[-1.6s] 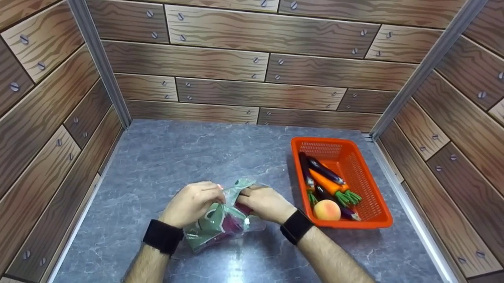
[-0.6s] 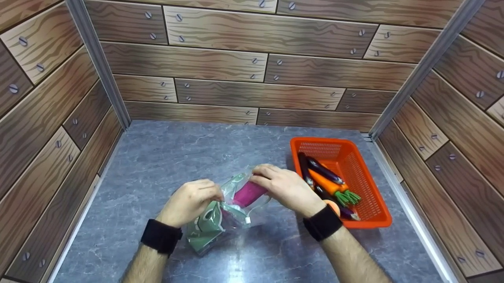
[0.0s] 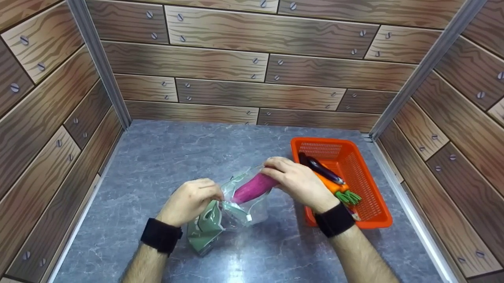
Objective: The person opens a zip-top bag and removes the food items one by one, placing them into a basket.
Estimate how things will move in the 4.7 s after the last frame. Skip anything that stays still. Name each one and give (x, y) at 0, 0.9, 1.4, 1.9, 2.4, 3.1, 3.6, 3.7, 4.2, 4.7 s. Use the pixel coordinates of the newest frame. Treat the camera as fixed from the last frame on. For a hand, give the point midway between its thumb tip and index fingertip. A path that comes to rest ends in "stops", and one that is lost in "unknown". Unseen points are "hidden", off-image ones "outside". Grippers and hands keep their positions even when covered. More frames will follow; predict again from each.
purple sweet potato: (259, 186) (278, 176) (300, 165) (316, 156) (332, 154) (346, 164) (352, 177) (350, 177) (344, 171) (349, 174)
right hand: (273, 182) (301, 173) (324, 166) (337, 162) (351, 163) (363, 169) (366, 176) (364, 177) (350, 181) (346, 167)

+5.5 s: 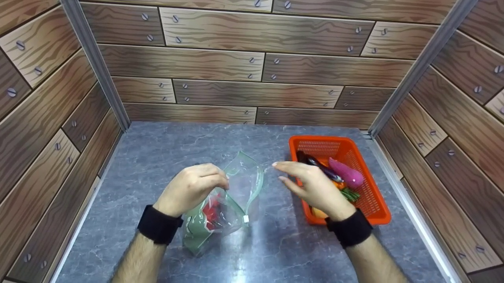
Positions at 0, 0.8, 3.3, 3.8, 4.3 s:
clear and green zip-top bag: (223, 209) (221, 210) (206, 215) stops
left hand: (235, 189) (236, 189) (222, 188) stops
right hand: (283, 176) (245, 192) unknown

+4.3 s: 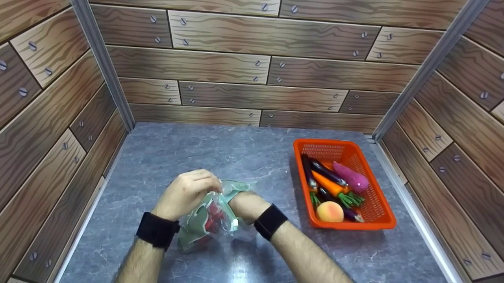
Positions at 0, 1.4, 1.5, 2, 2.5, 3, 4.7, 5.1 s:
clear and green zip-top bag: (213, 216) (221, 204) (222, 204) (225, 199) stops
pinkish-red tomato: hidden (248, 168) (248, 165) (261, 156) (287, 150) (310, 154) (327, 177) (323, 175)
left hand: (227, 190) (230, 180) (230, 180) (231, 181) stops
right hand: (246, 214) (253, 175) (253, 172) (265, 164) (292, 158) (312, 160) (329, 181) (329, 177)

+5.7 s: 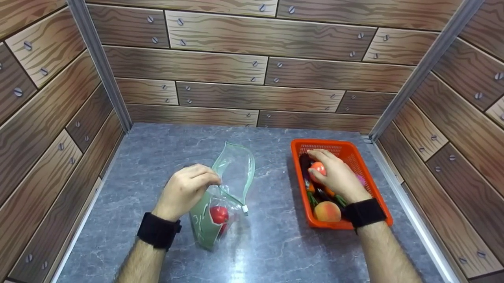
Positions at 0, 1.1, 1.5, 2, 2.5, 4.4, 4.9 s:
clear and green zip-top bag: (222, 199) (224, 201) (225, 202) (224, 205) (225, 207) (219, 221) (220, 224)
red bell pepper: (219, 216) (219, 216) (219, 216) (219, 216) (219, 216) hidden (219, 232)
left hand: (227, 184) (232, 187) (237, 191) (237, 193) (238, 195) (232, 198) (232, 200)
right hand: (314, 164) (279, 162) (263, 169) (248, 181) (242, 197) unknown

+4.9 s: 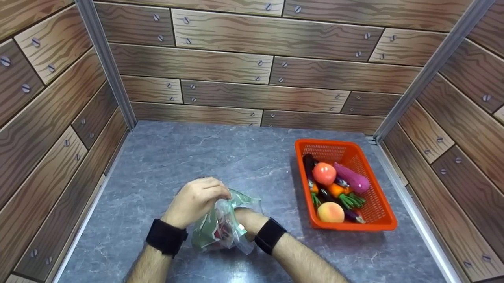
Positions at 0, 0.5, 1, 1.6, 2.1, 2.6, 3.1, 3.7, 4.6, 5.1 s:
clear and green zip-top bag: (224, 222) (231, 220) (245, 220) (248, 216) (246, 214) (247, 216) (253, 207) (251, 202) stops
red bell pepper: (222, 230) (233, 222) (245, 212) (250, 205) (249, 204) (260, 194) (272, 184) (319, 176) (356, 191) (362, 203)

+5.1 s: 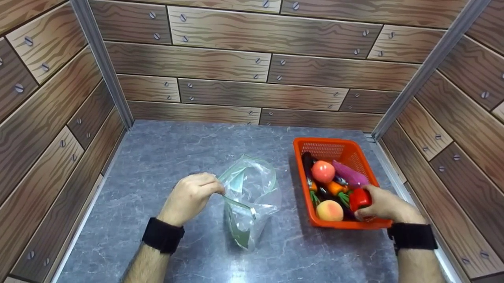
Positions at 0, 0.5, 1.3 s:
clear and green zip-top bag: (249, 201) (239, 196) (171, 200)
left hand: (230, 193) (220, 181) (193, 164)

